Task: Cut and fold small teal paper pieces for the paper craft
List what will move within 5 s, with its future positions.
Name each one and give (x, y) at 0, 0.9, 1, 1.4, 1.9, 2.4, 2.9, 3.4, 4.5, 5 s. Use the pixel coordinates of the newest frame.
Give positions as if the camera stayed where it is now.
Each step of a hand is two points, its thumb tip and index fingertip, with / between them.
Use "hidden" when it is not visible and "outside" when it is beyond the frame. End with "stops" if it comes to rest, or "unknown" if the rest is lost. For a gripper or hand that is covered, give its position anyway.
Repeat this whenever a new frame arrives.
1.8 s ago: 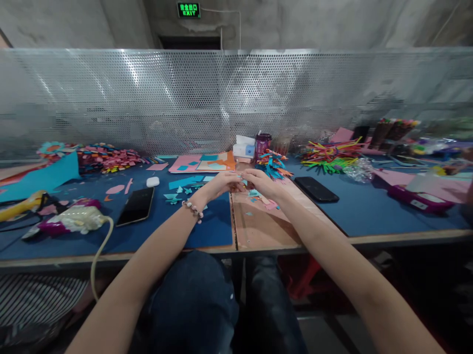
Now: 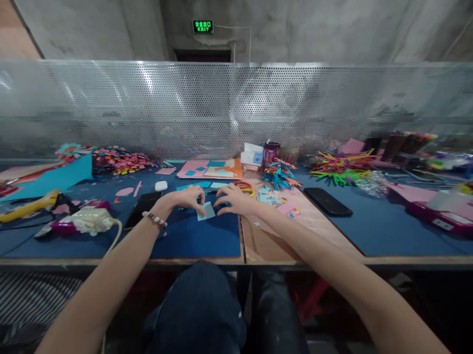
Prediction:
small light teal paper square: (206, 211) (213, 198) (216, 199) (229, 190) (241, 180) stops
left hand: (203, 214)/(203, 206) (208, 192)/(206, 195) (211, 194)/(212, 197) (229, 187)/(230, 176) (239, 177)/(243, 176) (241, 180)/(241, 175) (239, 178)/(242, 174) (240, 178)/(240, 173) (238, 176)/(238, 177) (238, 177)/(238, 178)
right hand: (218, 213)/(216, 207) (222, 206)/(222, 205) (225, 204)/(224, 203) (235, 197)/(232, 196) (246, 181)/(244, 181) (248, 178)/(246, 179) (250, 178)/(248, 178) (250, 178)/(251, 177) (246, 179)/(247, 181) (247, 180)/(247, 182)

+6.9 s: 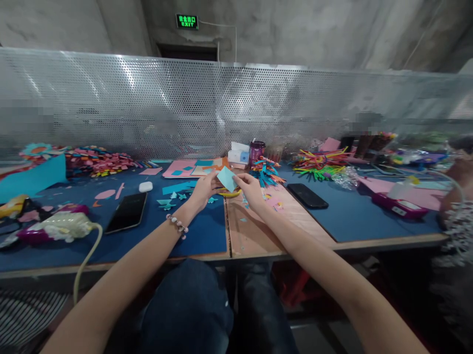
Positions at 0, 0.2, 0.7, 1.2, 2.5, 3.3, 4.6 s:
small light teal paper square: (226, 179) (226, 179) (226, 181) (225, 183) (225, 182) (225, 183) (228, 190)
left hand: (217, 169)/(226, 175) (218, 170)/(226, 175) (223, 174)/(227, 176) (224, 178)/(227, 180) (222, 176)/(222, 176) (220, 175)/(219, 176) (228, 191)/(227, 193)

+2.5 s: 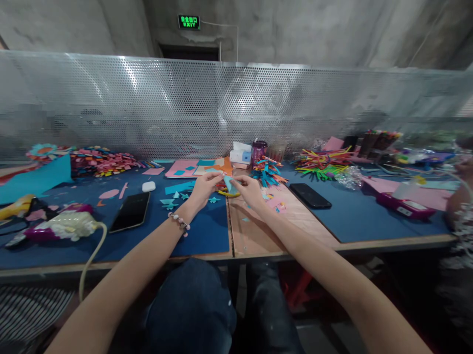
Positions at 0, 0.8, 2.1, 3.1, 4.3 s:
small light teal paper square: (228, 182) (227, 183) (230, 190) (236, 176) (233, 173)
left hand: (224, 176)/(224, 176) (222, 175)/(221, 176) (230, 191)/(230, 193) (229, 185)/(229, 186) (231, 185)/(231, 184)

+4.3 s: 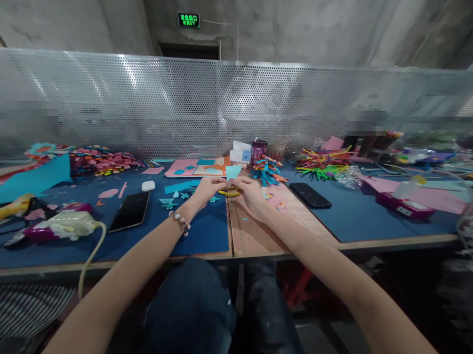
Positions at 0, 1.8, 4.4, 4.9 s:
small light teal paper square: (233, 172) (207, 165) (236, 175) (238, 176)
left hand: (230, 184)/(231, 183) (211, 168)/(212, 171) (232, 186)/(234, 187) (233, 187)/(234, 190)
right hand: (232, 181)/(231, 182) (225, 189)/(227, 183) unknown

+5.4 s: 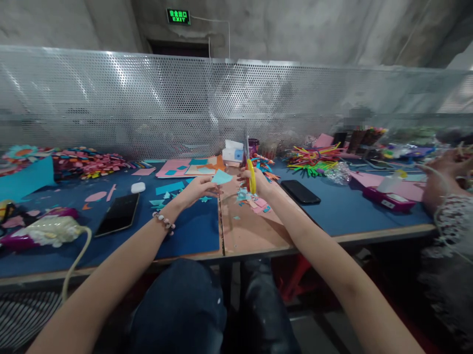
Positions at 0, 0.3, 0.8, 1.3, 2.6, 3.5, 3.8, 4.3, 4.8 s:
small light teal paper square: (221, 178) (221, 182) (220, 175) (210, 171) (202, 165) (222, 172) (221, 172) (213, 168) (206, 163)
yellow-handled scissors: (249, 164) (235, 170) (236, 167) (233, 174) (234, 182) (240, 167) (242, 168) stops
left hand: (218, 186)/(222, 184) (220, 189)/(220, 191) (223, 182)/(227, 187) (216, 176)/(217, 177) (206, 171)/(207, 168) (220, 177)/(222, 177) (223, 178)/(223, 177) (218, 174)/(216, 176) (211, 171)/(208, 171)
right hand: (241, 173)/(241, 173) (226, 178)/(229, 178) (223, 179)/(227, 176) (226, 177)/(231, 183) (233, 190)/(238, 192) (226, 176)/(231, 173) (226, 176)/(230, 174) unknown

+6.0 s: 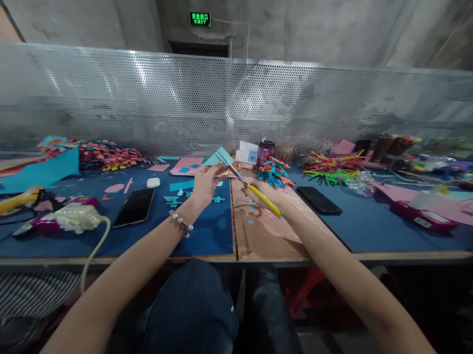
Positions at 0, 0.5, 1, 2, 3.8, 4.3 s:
small light teal paper square: (219, 158) (218, 158) (218, 158) (218, 158) (219, 158) (229, 163)
left hand: (222, 164)/(221, 166) (222, 164)/(221, 165) (222, 163)/(221, 165) (222, 164)/(222, 165) (222, 165)/(221, 166) (234, 166)/(232, 168)

